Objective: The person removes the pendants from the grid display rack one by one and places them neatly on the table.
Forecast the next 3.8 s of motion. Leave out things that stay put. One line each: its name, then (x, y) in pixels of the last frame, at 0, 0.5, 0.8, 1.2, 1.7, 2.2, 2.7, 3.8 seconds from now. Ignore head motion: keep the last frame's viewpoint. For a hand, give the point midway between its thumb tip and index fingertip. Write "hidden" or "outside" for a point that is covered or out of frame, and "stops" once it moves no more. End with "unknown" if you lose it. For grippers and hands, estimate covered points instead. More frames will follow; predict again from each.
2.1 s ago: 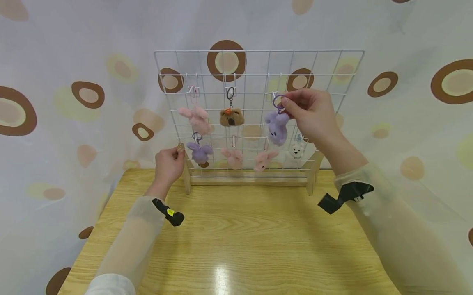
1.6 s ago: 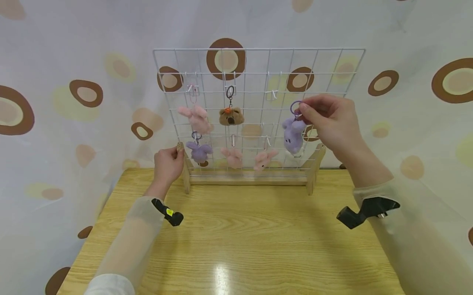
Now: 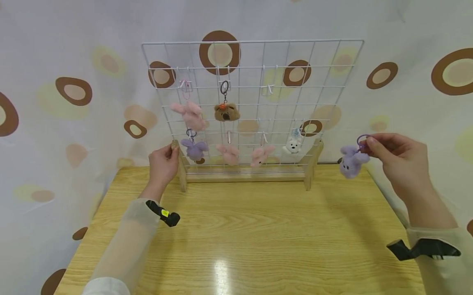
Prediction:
purple plush bunny keychain: (352, 162) (358, 173) (357, 177) (360, 189) (362, 198) (358, 200) (356, 202) (332, 200)
right hand: (365, 140) (370, 155) (371, 162) (373, 174) (374, 183) (369, 186) (368, 187) (343, 186)

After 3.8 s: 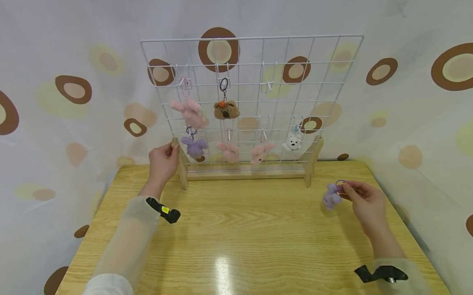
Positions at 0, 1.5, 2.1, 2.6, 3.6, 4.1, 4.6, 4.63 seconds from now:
purple plush bunny keychain: (332, 197) (305, 198) (298, 200) (295, 197) (292, 193) stops
right hand: (343, 183) (319, 183) (312, 184) (308, 180) (306, 179) (303, 171) (299, 160) (299, 159)

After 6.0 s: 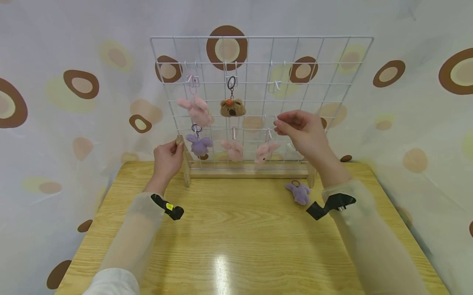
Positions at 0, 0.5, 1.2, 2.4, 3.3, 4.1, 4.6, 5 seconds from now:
brown plush capybara keychain: (233, 108) (233, 108) (233, 108) (228, 112) (229, 116) (241, 139) (254, 154) (265, 170)
right hand: (280, 123) (272, 116) (256, 108) (236, 90) (239, 89) (250, 117) (263, 134) (273, 148)

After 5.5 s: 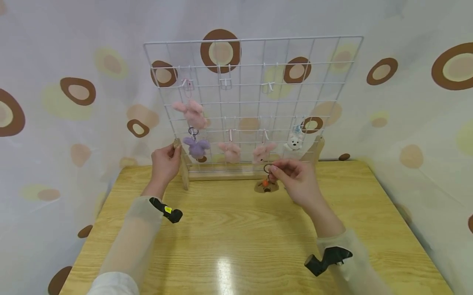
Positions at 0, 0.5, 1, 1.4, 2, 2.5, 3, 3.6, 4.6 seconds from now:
brown plush capybara keychain: (266, 186) (276, 194) (275, 202) (276, 205) (276, 206) (273, 202) (272, 198) stops
right hand: (275, 168) (284, 177) (283, 185) (283, 191) (283, 189) (279, 181) (280, 178) (281, 179) (275, 166)

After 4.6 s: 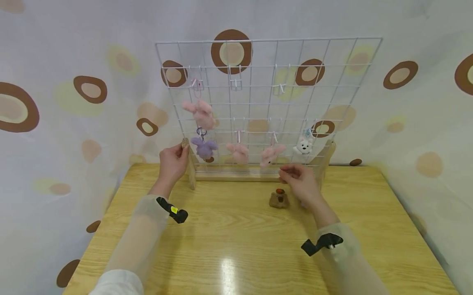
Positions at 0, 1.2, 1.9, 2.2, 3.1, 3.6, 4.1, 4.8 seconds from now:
right hand: (284, 169) (272, 144) (267, 137) (264, 133) (249, 121) (238, 115) (225, 109) (207, 100)

